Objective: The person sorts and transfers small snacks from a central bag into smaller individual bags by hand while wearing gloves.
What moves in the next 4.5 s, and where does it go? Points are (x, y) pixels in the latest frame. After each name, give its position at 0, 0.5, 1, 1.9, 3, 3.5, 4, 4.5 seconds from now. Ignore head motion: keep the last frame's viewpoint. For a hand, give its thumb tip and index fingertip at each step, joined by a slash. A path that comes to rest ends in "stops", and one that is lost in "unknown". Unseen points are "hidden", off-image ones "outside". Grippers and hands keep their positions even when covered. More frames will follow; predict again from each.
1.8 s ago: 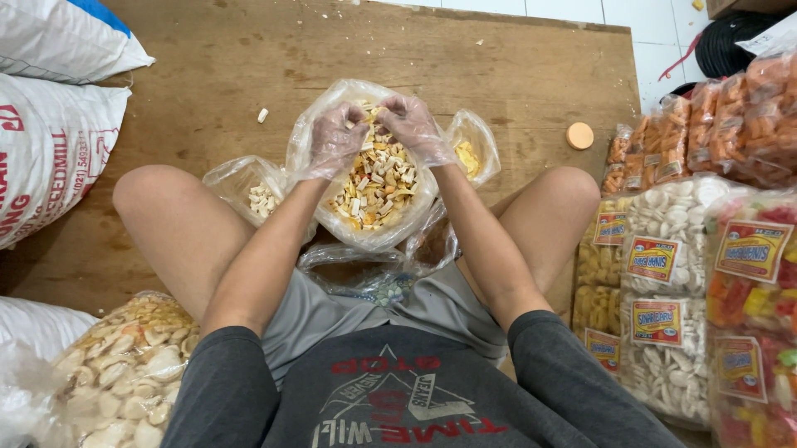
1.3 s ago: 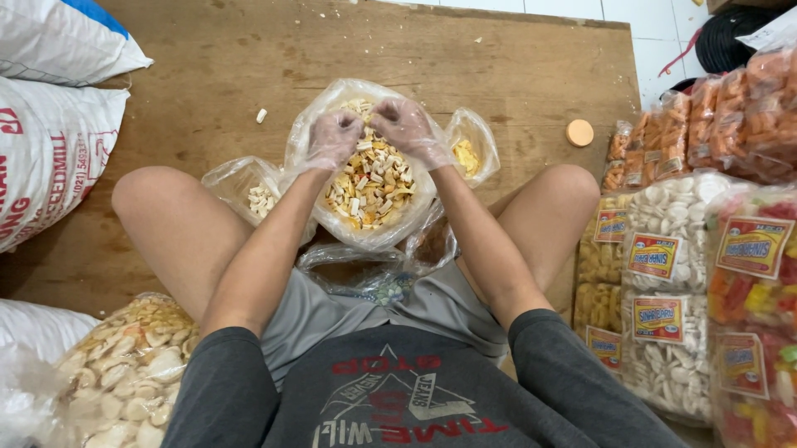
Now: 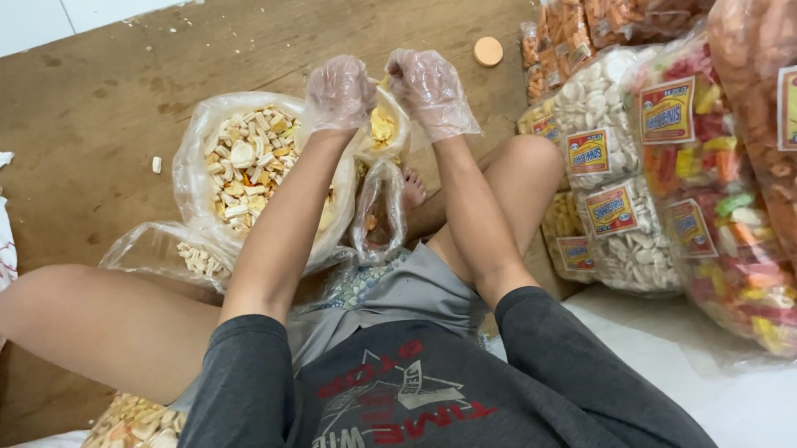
left hand: (351, 83)/(350, 94) (357, 83)/(359, 98) (285, 100)/(283, 111) (223, 175)/(229, 181) (227, 168)/(221, 169) (227, 174)/(225, 176) (234, 177)/(230, 177) (232, 170)/(237, 180)
right hand: (400, 74)/(393, 75) (400, 76)/(389, 74) (305, 117)/(302, 111) (269, 175)/(267, 180) (280, 186)/(281, 184) (273, 187)/(281, 184) (255, 180)/(257, 179) (248, 166)/(249, 167)

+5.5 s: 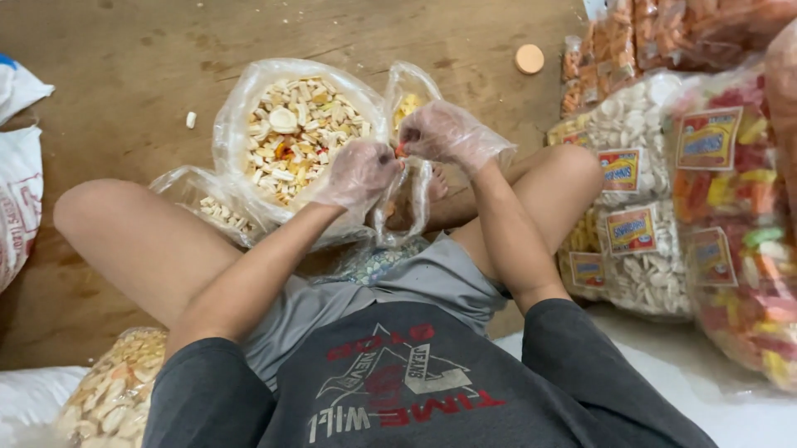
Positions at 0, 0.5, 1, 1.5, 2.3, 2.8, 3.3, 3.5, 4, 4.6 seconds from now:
orange snack piece: (400, 151) (418, 186) hidden hidden hidden hidden hidden hidden hidden hidden
orange snack piece: hidden hidden hidden hidden hidden hidden hidden hidden (291, 134) (286, 118)
left hand: (397, 168)/(393, 170) (412, 194)/(403, 198) (391, 176)/(389, 178) (280, 135)/(289, 136) (282, 147)/(280, 143) (287, 130)/(280, 138) (279, 130)/(283, 134) (277, 137)/(286, 139) (274, 140)/(291, 134) (285, 127)/(293, 116)
right hand: (406, 151)/(409, 146) (422, 181)/(424, 180) (402, 164)/(411, 167) (331, 151)/(331, 147) (327, 145)/(327, 149) (324, 144)/(319, 145) (322, 150)/(313, 146) (315, 155)/(309, 147) (306, 147)/(280, 132) (286, 126)/(278, 113)

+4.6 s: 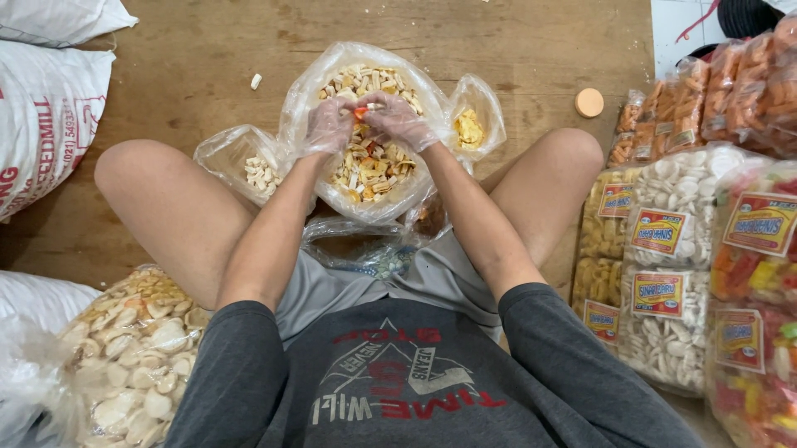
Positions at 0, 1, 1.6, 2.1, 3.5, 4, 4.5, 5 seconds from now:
orange snack piece: (360, 112) (357, 113) (405, 136) (453, 158) hidden hidden hidden hidden
left hand: (357, 121)/(367, 111) (357, 116)/(361, 112) (370, 120)/(367, 113) (449, 170)/(445, 161) (424, 143)/(415, 142) (334, 118)/(339, 115) (335, 134)/(339, 135) (306, 134)/(312, 135)
right hand: (360, 120)/(354, 106) (356, 116)/(357, 117) (374, 113)/(375, 111) (454, 161)/(454, 157) (451, 170)/(451, 168) (379, 153)/(375, 156) (378, 149)/(370, 147) (375, 159)/(368, 141)

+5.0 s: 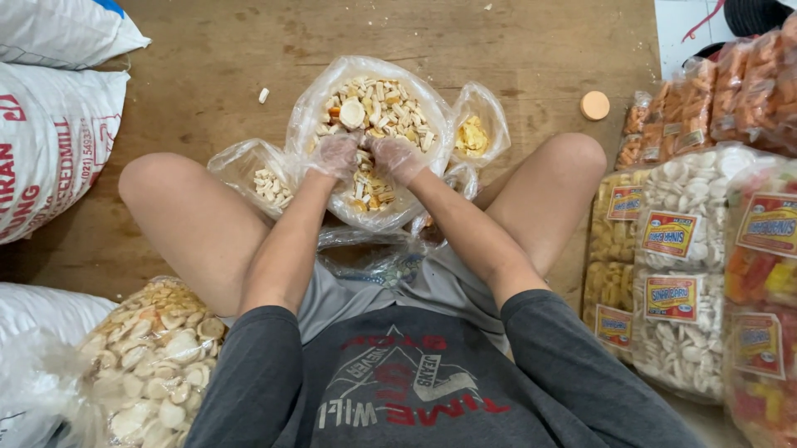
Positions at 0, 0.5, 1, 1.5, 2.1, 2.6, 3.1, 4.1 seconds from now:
orange snack piece: hidden hidden (376, 131) (373, 130) (413, 132) (465, 162) (479, 182) (481, 207)
pale orange snack piece: hidden hidden hidden (361, 133) (396, 136) (447, 176) (464, 205) (471, 224)
left hand: (306, 148)/(311, 149) (357, 151)/(357, 152) (351, 132)/(354, 131) (365, 134)/(361, 122) (390, 132)/(393, 122) (443, 168)/(444, 162) (463, 203)/(463, 198) (472, 222)/(470, 217)
right hand: (376, 169)/(369, 151) (381, 155)/(375, 148) (374, 136)/(370, 122) (373, 132)/(374, 121) (411, 133)/(415, 125) (465, 160)/(468, 152) (482, 185)/(483, 180) (488, 209)/(481, 205)

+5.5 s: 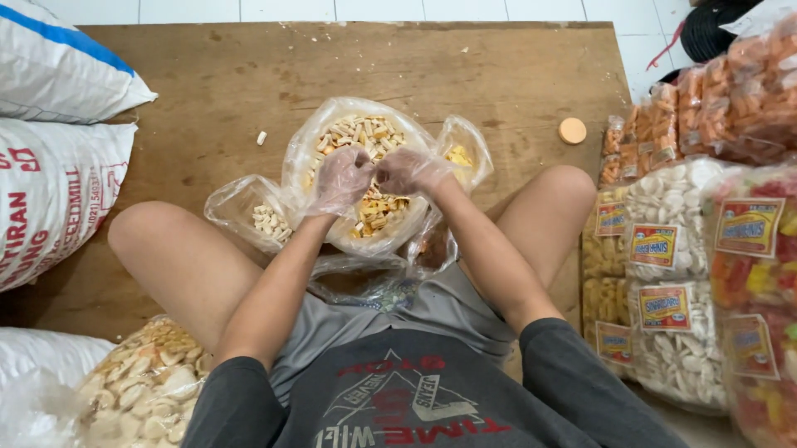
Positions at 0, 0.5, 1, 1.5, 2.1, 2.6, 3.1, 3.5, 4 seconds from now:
left hand: (374, 167)/(373, 168) (349, 192)/(349, 192) (348, 190)/(352, 193) (354, 193)/(358, 195) (360, 191)/(361, 196) (356, 189)/(357, 194) (357, 182)/(358, 187) (355, 170)/(357, 174) (352, 150)/(353, 144)
right hand: (382, 197)/(385, 189) (370, 195)/(371, 187) (361, 199)/(364, 186) (359, 197)/(366, 186) (364, 192)/(368, 188) (367, 188)/(367, 188) (367, 187)/(365, 187) (357, 163)/(358, 153) (352, 146)/(357, 135)

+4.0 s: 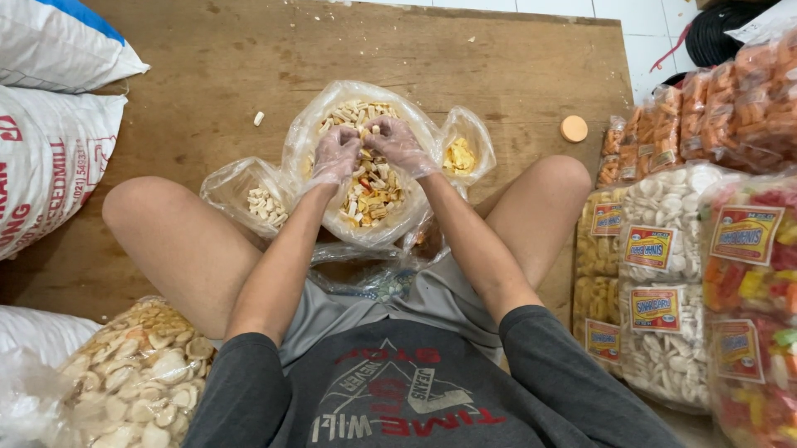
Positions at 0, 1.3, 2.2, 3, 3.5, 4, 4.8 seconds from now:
yellow snack pieces: (366, 132) hidden hidden (359, 131) (365, 127) (470, 114) hidden
left hand: (358, 143)/(358, 137) (349, 186)/(352, 192) (353, 168)/(351, 171) (353, 138)/(357, 126) (359, 134)/(358, 129) (451, 116)/(454, 116) (464, 118)/(461, 118)
right hand: (358, 140)/(363, 128) (365, 150)/(362, 143) (369, 146)/(365, 139) (366, 134)/(363, 126) (374, 132)/(372, 125) (482, 123)/(483, 120) (494, 115)/(496, 112)

